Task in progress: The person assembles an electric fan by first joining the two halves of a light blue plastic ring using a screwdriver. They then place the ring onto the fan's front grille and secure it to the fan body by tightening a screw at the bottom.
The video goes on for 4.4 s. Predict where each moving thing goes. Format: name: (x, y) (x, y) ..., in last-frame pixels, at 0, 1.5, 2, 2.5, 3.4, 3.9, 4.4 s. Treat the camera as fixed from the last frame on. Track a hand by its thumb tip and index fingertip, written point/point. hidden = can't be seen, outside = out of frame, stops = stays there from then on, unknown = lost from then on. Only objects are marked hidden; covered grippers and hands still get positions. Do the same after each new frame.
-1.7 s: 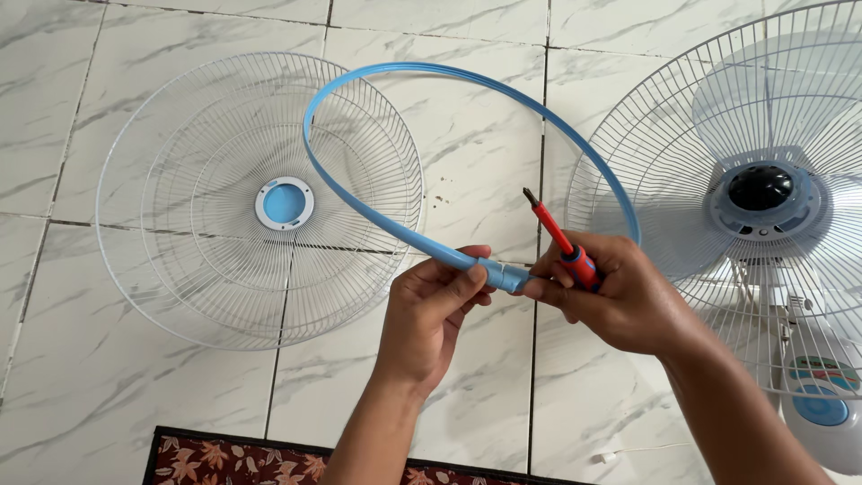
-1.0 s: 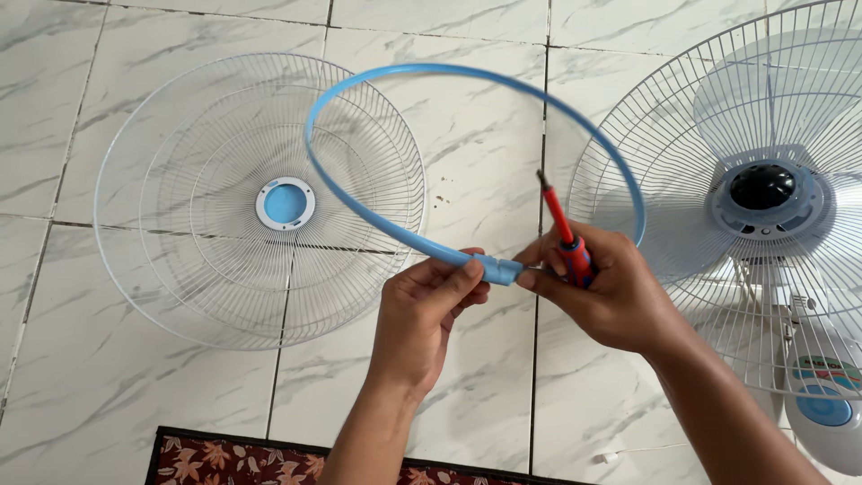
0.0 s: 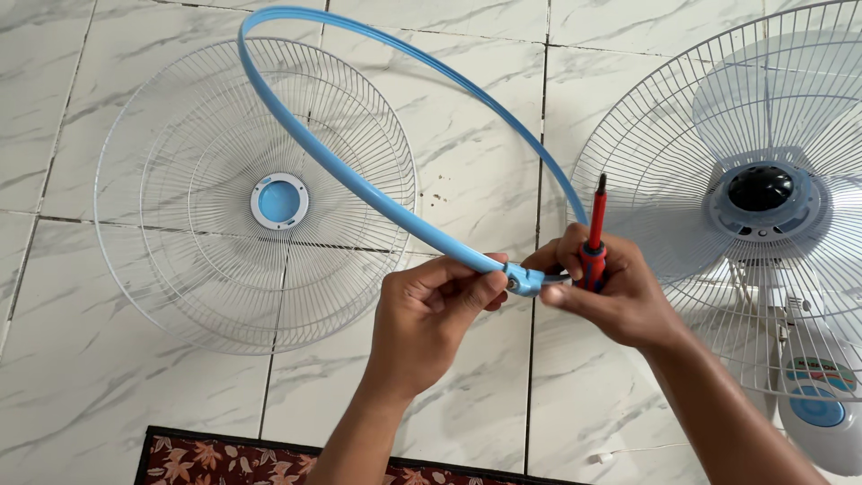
light blue plastic ring: (418, 151) (382, 139) (464, 181) (447, 180) (461, 179) (478, 167) (436, 177)
red and blue screwdriver: (595, 237) (620, 232) (664, 289) (652, 258) (590, 247) (574, 261) (586, 252)
left hand: (497, 283)/(506, 267) (541, 319)/(538, 293) (527, 312)/(526, 280) (523, 312)/(527, 284) (501, 299)/(492, 282) (487, 297)/(475, 276) (482, 339)/(481, 304)
right hand: (543, 298)/(582, 279) (571, 312)/(611, 283) (566, 318)/(627, 305) (561, 318)/(619, 290) (529, 312)/(561, 289) (517, 307)/(534, 275) (523, 325)/(568, 291)

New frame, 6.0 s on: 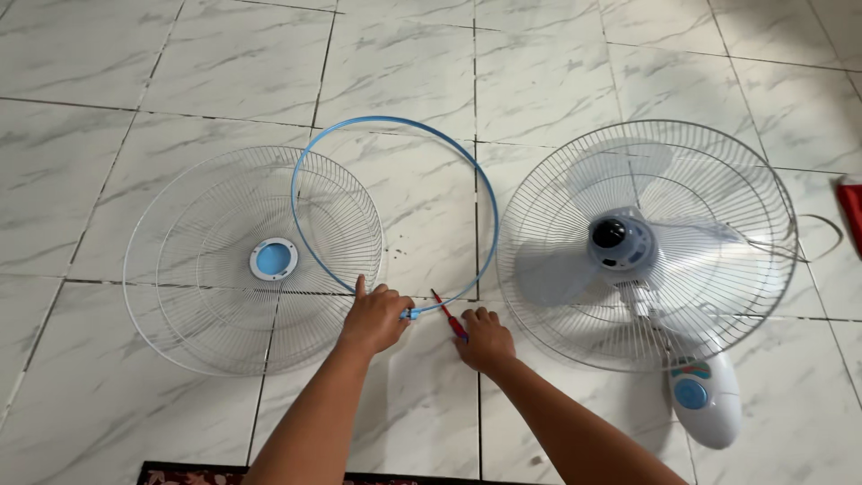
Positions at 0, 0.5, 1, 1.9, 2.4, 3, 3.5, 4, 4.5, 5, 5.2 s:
light blue plastic ring: (395, 216) (384, 204) (374, 193) (395, 215) (418, 224) (425, 255) (451, 236) (585, 236) (590, 226) (593, 249) (592, 248)
red and blue screwdriver: (451, 318) (431, 328) stops
white wire front fan grille with blue centre cap: (273, 259) (273, 259) (273, 259) (273, 259) (199, 264) (286, 213) (344, 205) (293, 256) (315, 258) stops
right hand: (456, 342)/(465, 322) (456, 314)/(473, 315) (441, 337)/(445, 326) (461, 269)/(451, 270) (475, 270)/(468, 274) (462, 313)/(464, 314) (485, 317)/(490, 309) (602, 314)/(606, 310) (631, 332)/(633, 329) (641, 344)/(641, 344) (646, 349)/(646, 349)

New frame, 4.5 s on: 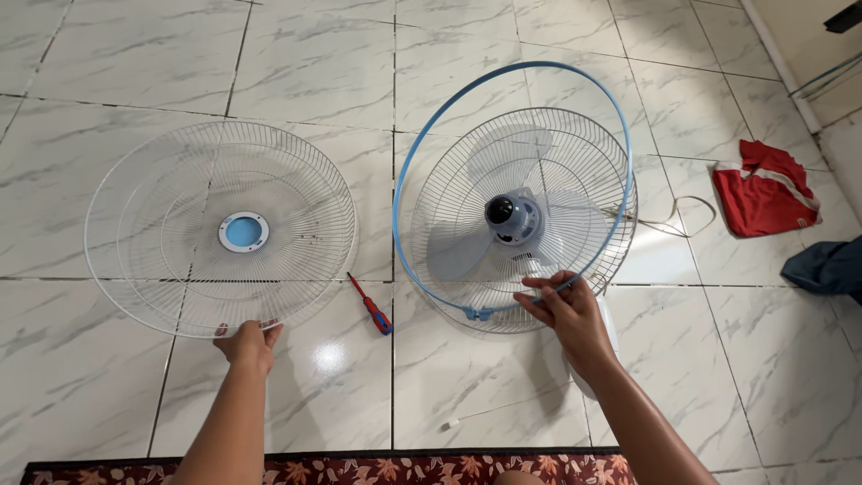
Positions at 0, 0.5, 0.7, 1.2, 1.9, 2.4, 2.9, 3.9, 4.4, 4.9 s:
light blue plastic ring: (513, 187) (521, 212) (524, 217) (528, 217) (514, 217) (518, 214) (520, 213) (526, 208) (521, 202) (526, 197)
left hand: (259, 327)/(225, 322) (381, 311)/(377, 312) (433, 308)/(440, 309) (438, 306)/(445, 305) (438, 307)/(442, 305) (439, 307)/(443, 306) (437, 304)/(442, 307) (436, 300)/(439, 303) stops
right hand: (551, 287)/(552, 285) (561, 300)/(561, 301) (566, 306)/(566, 305) (568, 314)/(587, 300) (580, 271)/(624, 255) (612, 253)/(633, 226) (623, 219)/(637, 209) (527, 102)/(530, 96) (528, 100)/(529, 101) (457, 124)/(453, 123)

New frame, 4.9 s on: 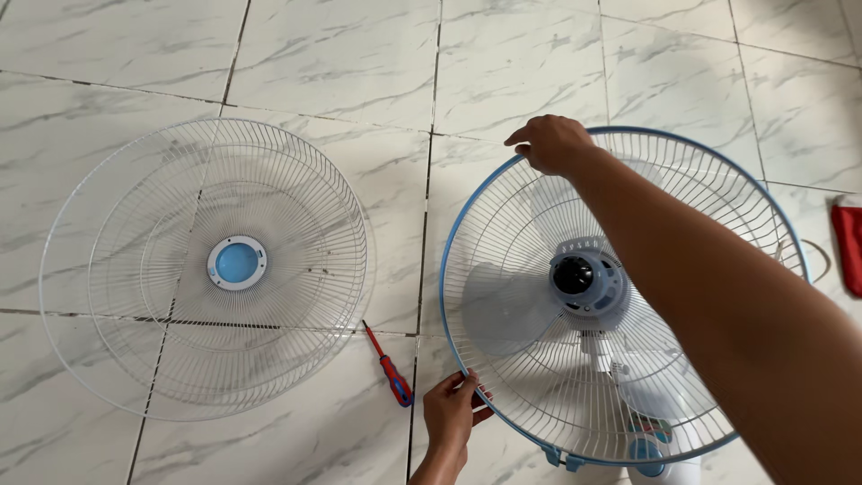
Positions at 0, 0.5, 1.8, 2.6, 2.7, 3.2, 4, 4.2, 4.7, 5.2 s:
light blue plastic ring: (622, 295) (620, 296) (609, 298) (619, 310) (622, 311) (643, 325) (611, 312) (608, 309) (630, 330) (630, 330)
white wire front fan grille with blue centre cap: (236, 263) (236, 263) (236, 263) (236, 263) (236, 263) (236, 263) (236, 263) (236, 263) (243, 282) (222, 288)
left hand: (474, 376)/(482, 380) (471, 374)/(481, 379) (458, 369)/(457, 366) (452, 357)/(447, 351) (453, 358)/(449, 352) (416, 361)/(415, 363) (525, 428)/(530, 440) (520, 425)/(527, 434) (273, 410)/(279, 406) (253, 456)/(227, 438)
right hand: (519, 151)/(512, 147) (519, 157)/(508, 165) (743, 211)/(752, 211) (764, 316)/(777, 298) (765, 319)/(780, 301) (684, 328)/(709, 307) (599, 477)/(604, 476) (596, 484)/(604, 480) (355, 441)/(324, 410) outside/(131, 413)

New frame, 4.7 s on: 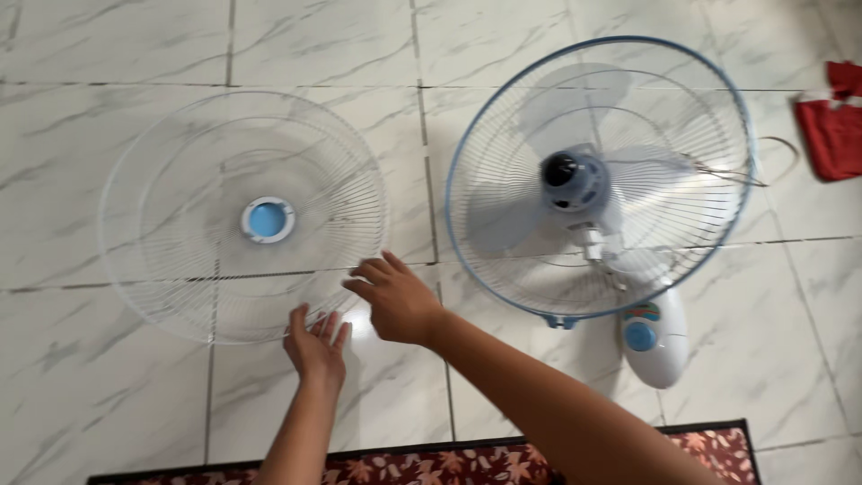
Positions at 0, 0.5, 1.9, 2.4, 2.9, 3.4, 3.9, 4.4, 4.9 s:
white wire front fan grille with blue centre cap: (267, 220) (250, 213) (586, 171) (578, 173) (573, 173) stops
left hand: (310, 311)/(314, 312) (302, 320)/(278, 324) (457, 254)/(467, 250) (460, 255)/(456, 256) (458, 255)/(454, 249) (452, 256)/(450, 249) (455, 255)/(447, 250) stops
right hand: (382, 309)/(353, 287) (192, 344)/(208, 269) (751, 144)/(802, 119) (724, 143)/(777, 117) (710, 140)/(757, 113) (698, 142)/(746, 117) (696, 157)/(747, 174) (697, 165)/(755, 139) (698, 162)/(755, 131)

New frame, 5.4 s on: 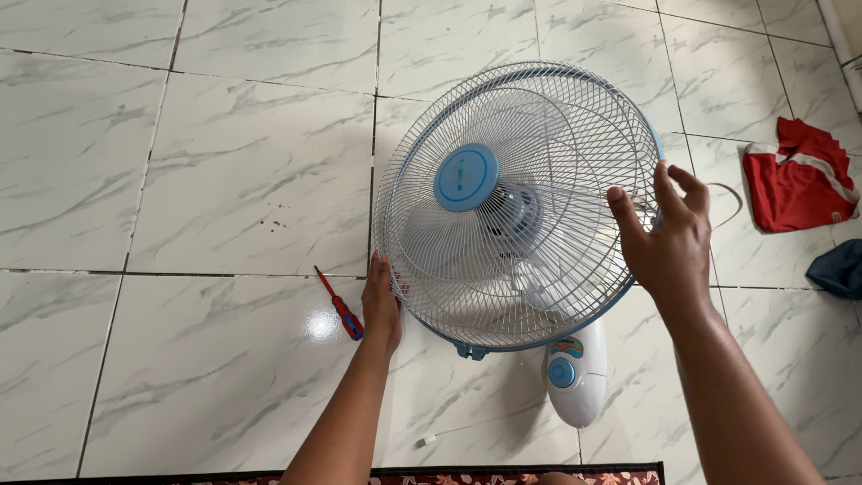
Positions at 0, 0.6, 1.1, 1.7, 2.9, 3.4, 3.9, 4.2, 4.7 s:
white wire front fan grille with blue centre cap: (504, 197) (505, 197) (505, 197) (508, 198) (513, 211) (514, 206) (515, 208) (507, 207) (518, 213)
left hand: (384, 260)/(380, 254) (375, 247)/(387, 252) (388, 239)/(386, 254) (390, 239)/(388, 254) (389, 239)/(387, 253) (382, 239)/(381, 248) (373, 242)/(388, 252) (377, 239)/(394, 255) (389, 245)/(397, 266)
right hand: (612, 195)/(663, 169) (608, 196)/(661, 170) (662, 182)/(660, 175) (670, 127)/(667, 143) (526, 78)/(529, 84) (504, 72)/(534, 84) (501, 75)/(537, 87) (494, 77)/(524, 77) (362, 339)/(374, 305)

